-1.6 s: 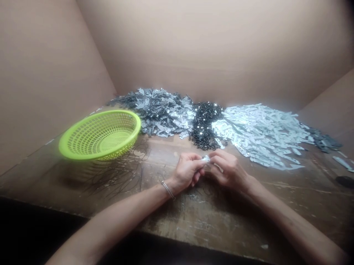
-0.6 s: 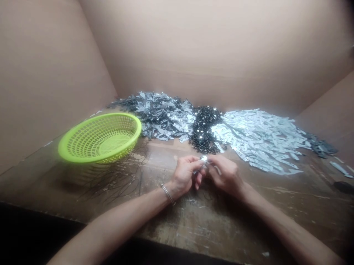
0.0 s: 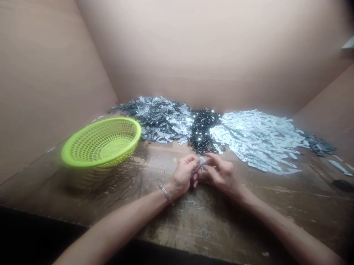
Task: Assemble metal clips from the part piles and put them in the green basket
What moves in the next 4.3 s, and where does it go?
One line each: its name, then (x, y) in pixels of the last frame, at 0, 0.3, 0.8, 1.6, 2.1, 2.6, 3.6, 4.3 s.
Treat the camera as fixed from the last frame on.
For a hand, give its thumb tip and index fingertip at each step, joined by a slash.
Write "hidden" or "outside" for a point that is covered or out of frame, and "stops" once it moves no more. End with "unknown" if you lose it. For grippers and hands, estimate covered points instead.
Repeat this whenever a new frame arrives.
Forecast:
silver metal clip: (200, 163) (201, 164) (200, 170) (203, 171) (205, 166) (205, 167) (206, 176) (206, 172)
left hand: (201, 159)/(201, 165) (201, 160)/(201, 166) (204, 161)/(204, 167) (205, 164)/(203, 168) (196, 166)/(202, 169) (194, 166)/(200, 168) (209, 184)/(204, 186) (208, 179)/(206, 173)
right hand: (209, 167)/(205, 155) (209, 168)/(203, 156) (209, 173)/(202, 166) (208, 165)/(209, 173) (213, 168)/(209, 164) (212, 172)/(208, 165) (209, 179)/(217, 187) (210, 172)/(210, 177)

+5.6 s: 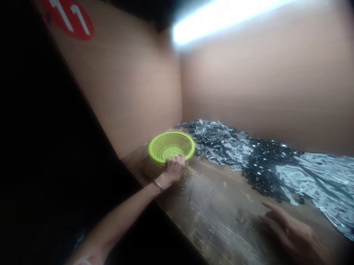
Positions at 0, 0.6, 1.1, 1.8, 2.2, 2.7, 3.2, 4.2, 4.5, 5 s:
green plastic basket: (172, 148) (158, 146) stops
silver metal clip: (176, 157) (181, 154) (186, 152) stops
left hand: (180, 162)/(182, 158) (184, 157)/(185, 151) (234, 157)/(238, 159) (275, 199)/(271, 196) (263, 184)/(262, 193) (257, 195)/(255, 196) (256, 196)/(253, 198) (267, 194)/(264, 203) (266, 196)/(262, 201) (268, 199)/(264, 203)
right hand: (270, 220)/(263, 205) (270, 215)/(262, 204) (266, 213)/(259, 204) (277, 203)/(269, 198) (291, 211)/(281, 201) (296, 202)/(289, 194) (277, 196)/(278, 198) (275, 197)/(264, 186) (268, 198)/(260, 188) (273, 207)/(267, 203)

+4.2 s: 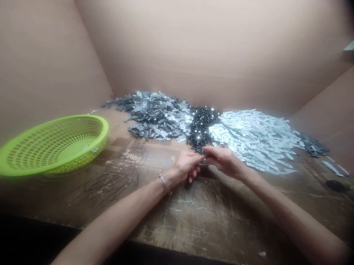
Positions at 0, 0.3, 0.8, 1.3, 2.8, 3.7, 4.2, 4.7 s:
grey metal clip plate: (202, 160) (202, 157) (206, 164) (206, 164) (205, 169) (204, 166) stops
left hand: (205, 157)/(203, 165) (204, 159)/(202, 164) (205, 162)/(203, 165) (207, 164)/(204, 167) (207, 164)/(206, 159) (206, 163)/(204, 158) stops
right hand: (210, 157)/(202, 151) (206, 161)/(200, 154) (209, 166)/(205, 164) (209, 168)/(205, 164) (209, 171)/(208, 170) (206, 171)/(206, 171) (211, 167)/(207, 161) (211, 167)/(207, 159)

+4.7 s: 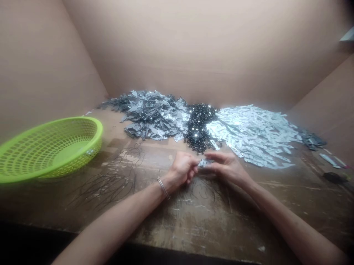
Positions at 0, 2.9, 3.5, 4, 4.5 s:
right hand: (208, 165)/(204, 156) (239, 144)/(232, 146) (222, 143)/(219, 145) (226, 148)/(224, 150) (224, 147)/(224, 151)

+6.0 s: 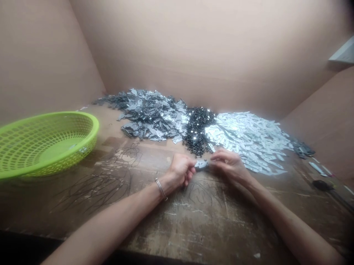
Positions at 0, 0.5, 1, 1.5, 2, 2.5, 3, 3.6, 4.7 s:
right hand: (213, 161)/(211, 162) (214, 151)/(216, 152) (213, 157)/(209, 152) (210, 167)/(210, 164) (210, 165)/(208, 165) (209, 167)/(207, 163) (209, 167)/(208, 164) (215, 147)/(215, 148) (210, 135)/(209, 130)

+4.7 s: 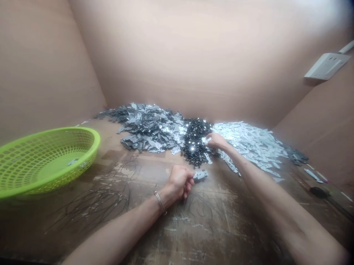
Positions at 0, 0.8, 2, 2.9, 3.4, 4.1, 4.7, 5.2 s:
grey metal clip plate: (200, 175) (198, 174) (192, 163) (195, 171) stops
shiny silver metal strip: (207, 141) hidden (199, 170) (200, 171) (199, 170) (206, 171) stops
left hand: (195, 173)/(193, 178) (194, 174)/(191, 176) (187, 163)/(184, 165) (192, 172)/(190, 175) stops
right hand: (208, 145)/(207, 140) (222, 163)/(221, 164) (204, 176)/(204, 177) (205, 170)/(202, 172) (206, 171)/(202, 172) (211, 166)/(208, 166) (230, 159)/(231, 156) (228, 157)/(230, 157)

